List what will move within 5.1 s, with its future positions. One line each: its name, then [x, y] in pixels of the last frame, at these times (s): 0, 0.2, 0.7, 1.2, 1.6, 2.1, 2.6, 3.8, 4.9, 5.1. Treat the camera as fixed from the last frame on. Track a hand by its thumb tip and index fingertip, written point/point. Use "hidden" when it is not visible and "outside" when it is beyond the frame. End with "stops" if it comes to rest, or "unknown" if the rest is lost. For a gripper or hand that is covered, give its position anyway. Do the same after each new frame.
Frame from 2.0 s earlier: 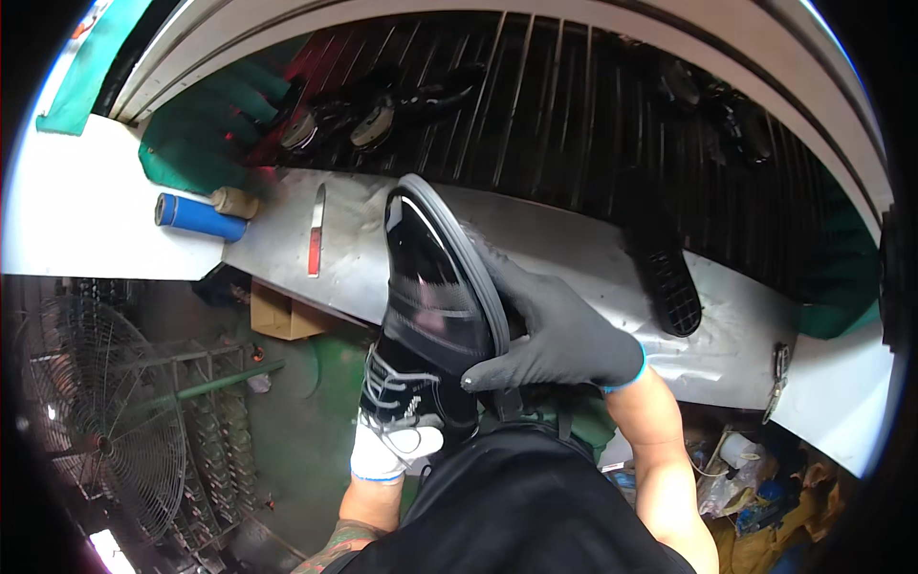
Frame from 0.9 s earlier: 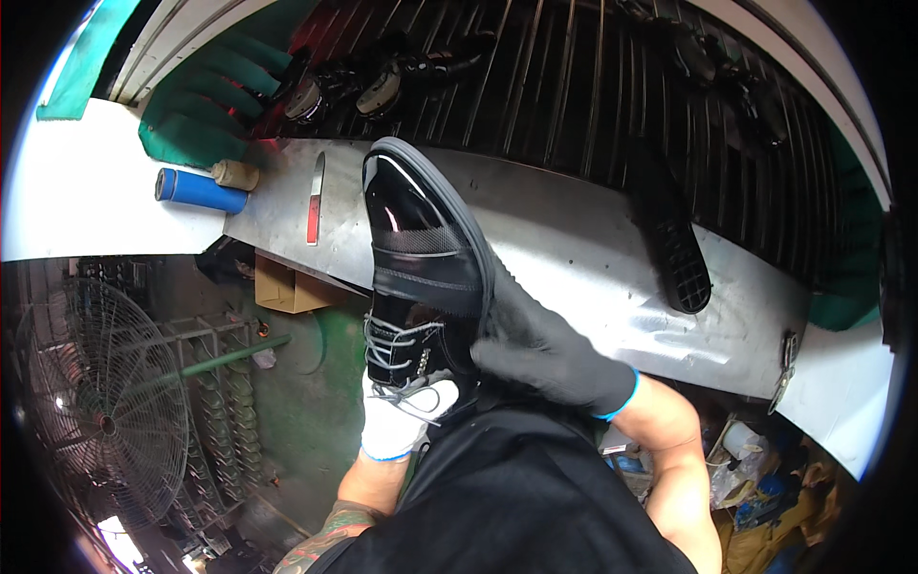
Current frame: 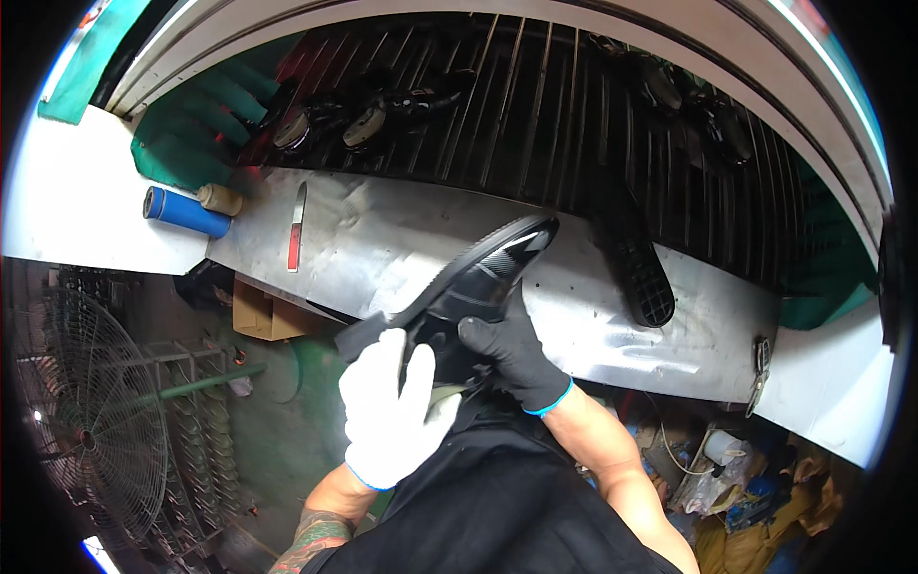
black patent dress shoe: [462, 304] [468, 337] [464, 357] [445, 331] [434, 333] [504, 280] [463, 266] [455, 305] [417, 320] [454, 307]
left hand: [431, 398]/[424, 351] [388, 383]/[385, 359] [448, 367]/[437, 307] [425, 231]/[421, 207] [447, 306]/[390, 236] [447, 363]/[417, 306] [411, 231]/[411, 159] [407, 317]/[382, 188] [360, 376]/[359, 317] [401, 383]/[354, 311]
right hand: [464, 319]/[470, 256] [479, 341]/[468, 282] [480, 349]/[458, 308] [438, 337]/[470, 266] [439, 348]/[460, 278] [558, 234]/[547, 214] [452, 289]/[493, 163] [444, 372]/[460, 264] [445, 349]/[414, 297] [486, 380]/[488, 301]

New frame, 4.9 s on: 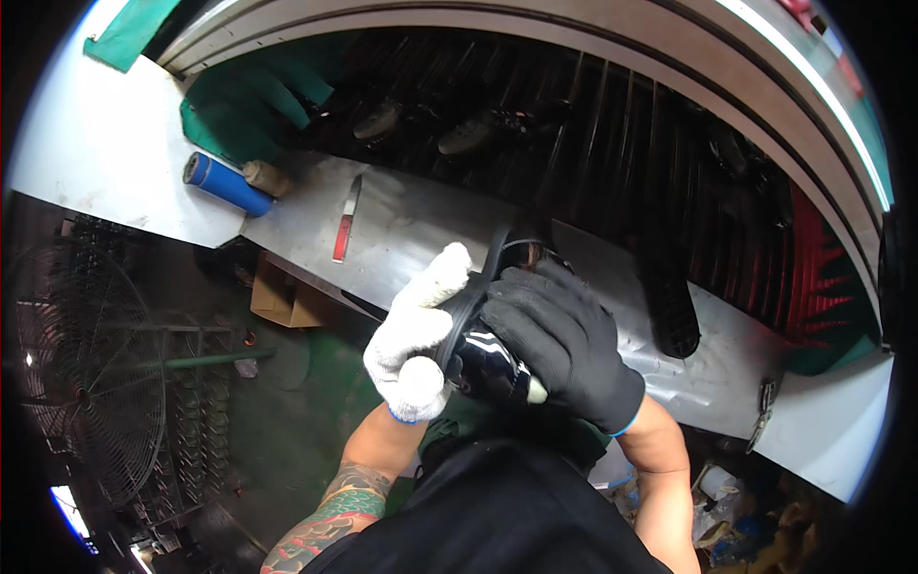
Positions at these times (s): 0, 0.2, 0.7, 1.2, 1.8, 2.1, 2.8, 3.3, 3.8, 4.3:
black patent dress shoe: [495, 327] [516, 320] [506, 329] [512, 327] [469, 347] [491, 342] [529, 309] [484, 338] [499, 346] [523, 321]
left hand: [440, 375]/[445, 318] [462, 385]/[424, 311] [476, 353]/[477, 347] [447, 242]/[441, 224] [389, 297]/[427, 280] [432, 335]/[469, 271] [457, 296]/[473, 208] [452, 380]/[464, 330] [475, 379]/[469, 320] [519, 442]/[474, 301]
right hand: [506, 358]/[494, 305] [535, 391]/[540, 318] [513, 403]/[500, 355] [514, 402]/[503, 356] [511, 418]/[511, 346] [529, 415]/[543, 334] [566, 402]/[568, 299] [529, 351]/[528, 333] [528, 361]/[527, 378] [552, 325]/[546, 327]

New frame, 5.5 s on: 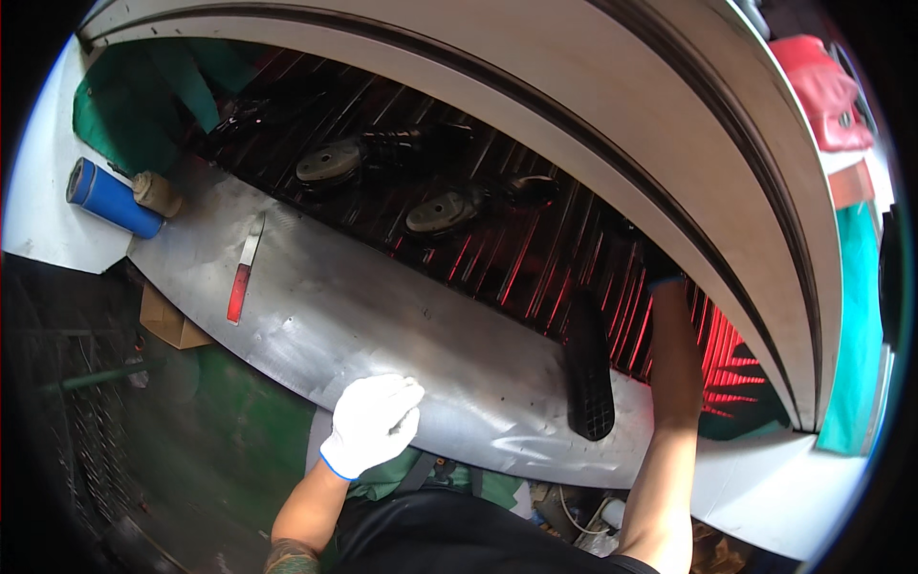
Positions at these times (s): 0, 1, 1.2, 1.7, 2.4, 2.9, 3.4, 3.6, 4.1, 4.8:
black patent dress shoe: [476, 202] [476, 202] [502, 212] [404, 376] [326, 431] [453, 465] [465, 465] [460, 464] [457, 465] [440, 465]
black rubber sole: [588, 366] [588, 366] [588, 366] [604, 364] [447, 358] [494, 388] [504, 396] [501, 396] [500, 401] [462, 406]
black rubber sole: hidden [594, 363] [555, 399] stops
left hand: [411, 408]/[422, 392] [430, 283]/[432, 231] [463, 237]/[468, 194] [372, 419]/[420, 347] [366, 481]/[334, 415] [405, 466]/[373, 423] [407, 466]/[376, 424] [405, 468]/[371, 420] [406, 466]/[375, 416] [399, 509]/[381, 435]
right hand: [605, 224]/[613, 201] [575, 413]/[582, 376] [520, 487]/[515, 462] [623, 363]/[646, 333] [508, 340]/[493, 308] [488, 465]/[524, 366] [489, 471]/[523, 377] [487, 470]/[518, 374] [484, 470]/[517, 379] [449, 477]/[477, 348]

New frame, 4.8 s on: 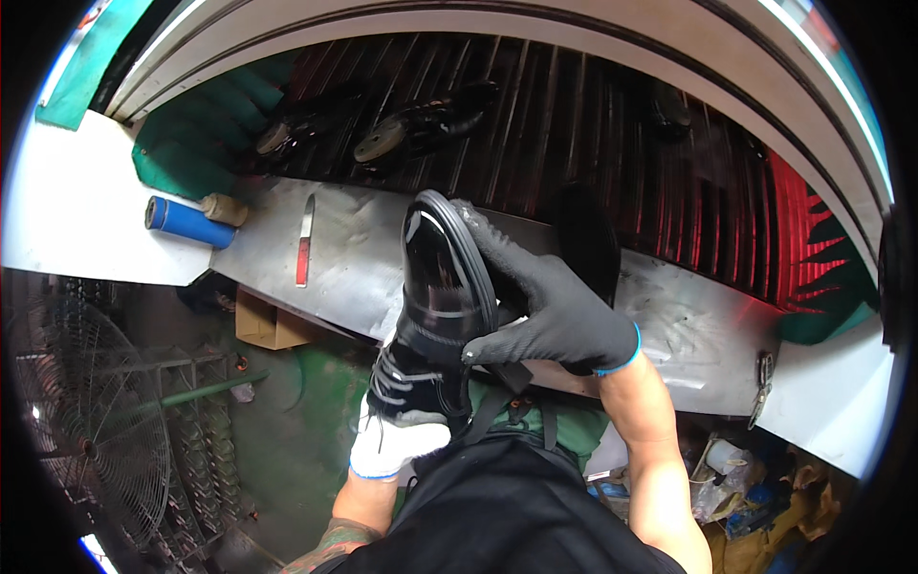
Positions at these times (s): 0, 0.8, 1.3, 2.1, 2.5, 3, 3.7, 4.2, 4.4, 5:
black patent dress shoe: [433, 323] [438, 312] [487, 346] [487, 359] [453, 377] [447, 372] [509, 295] [504, 285] stops
black rubber sole: [485, 294] [484, 306] [467, 319] [467, 334] [419, 387] [385, 349] [462, 294] [425, 286] [451, 290] [460, 291]
left hand: [448, 426]/[427, 352] [456, 409]/[411, 336] [410, 397]/[413, 383] [465, 367]/[449, 315] [425, 274]/[423, 229] [448, 378]/[331, 262] [468, 349]/[422, 250] [377, 231]/[401, 192] [447, 245]/[436, 172] [450, 233]/[442, 168]
right hand: [471, 362]/[463, 217] [468, 402]/[484, 267] [487, 363]/[492, 281] [489, 374]/[475, 299] [450, 418]/[454, 323] [478, 364]/[467, 305] [505, 298]/[523, 216] [486, 309]/[524, 209] [482, 311]/[518, 203] [491, 304]/[521, 218]

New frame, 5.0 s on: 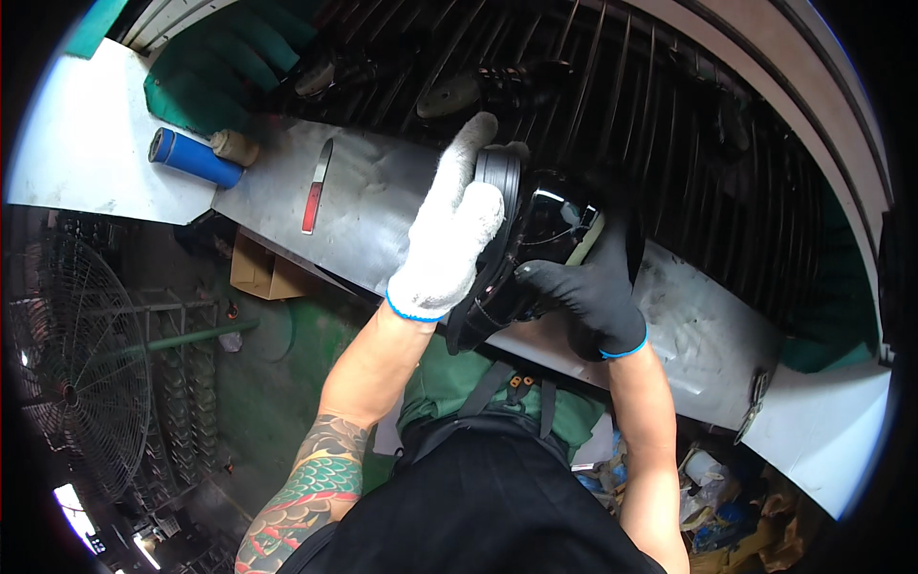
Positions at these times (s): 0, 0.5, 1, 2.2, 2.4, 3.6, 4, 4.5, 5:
black patent dress shoe: [534, 251] [533, 273] [475, 370] [441, 361] [437, 361] [492, 295] [483, 277] [443, 329] [472, 315]
black rubber sole: [491, 251] [478, 244] [426, 379] [397, 353] [390, 370] [452, 295] [433, 276] [432, 282] [438, 257]
left hand: [486, 188]/[478, 124] [483, 250]/[486, 145] [421, 420]/[416, 375] [370, 420]/[378, 368] [354, 438]/[366, 373] [425, 232]/[430, 217] [401, 221]/[412, 182] [342, 286]/[390, 264] [419, 331]/[459, 228]
right hand: [514, 271]/[552, 188] [490, 332]/[548, 228] [476, 381]/[470, 321] [461, 392]/[448, 348] [464, 383]/[433, 329] [499, 371]/[480, 326] [494, 381]/[493, 319] [503, 385]/[482, 319] [521, 386]/[520, 290]

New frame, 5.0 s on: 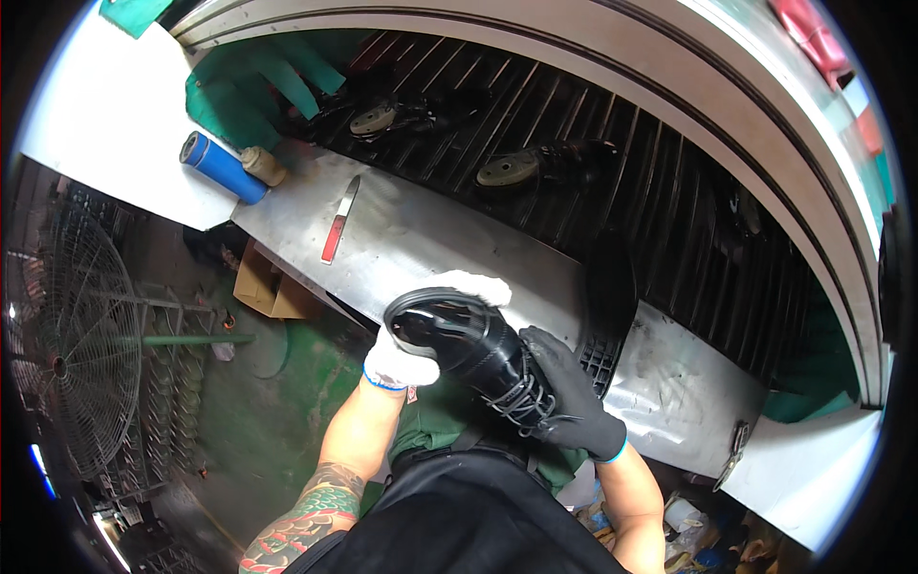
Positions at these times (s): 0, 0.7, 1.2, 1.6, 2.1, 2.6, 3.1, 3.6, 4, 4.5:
black patent dress shoe: [480, 356] [506, 379] [538, 340] hidden hidden hidden hidden hidden hidden hidden
black patent dress shoe: [545, 164] [545, 164] [545, 164] [545, 164] [545, 164] [545, 164] [561, 172] [436, 310] [365, 348] [428, 339]
black rubber sole: [456, 301] [472, 379] [496, 344] hidden hidden hidden hidden hidden hidden hidden
black rubber sole: [607, 313] [607, 313] [607, 313] [607, 313] [607, 313] [607, 313] [607, 313] [600, 324] [502, 292] [530, 294]
left hand: [436, 366]/[479, 278] [437, 276]/[438, 257] [457, 314]/[455, 309] [465, 322]/[463, 326] [474, 324]/[461, 336] [472, 315]/[467, 318] [530, 208]/[534, 165] [400, 352]/[456, 347] [361, 365]/[408, 367] [407, 361]/[461, 375]
right hand: [516, 424]/[525, 338] [536, 433]/[504, 403] [560, 427]/[547, 358] [666, 235]/[666, 211] [604, 126]/[606, 116] [657, 175]/[659, 160] [663, 433]/[662, 416] [621, 271]/[630, 251] [554, 235]/[537, 217] [586, 248]/[576, 227]

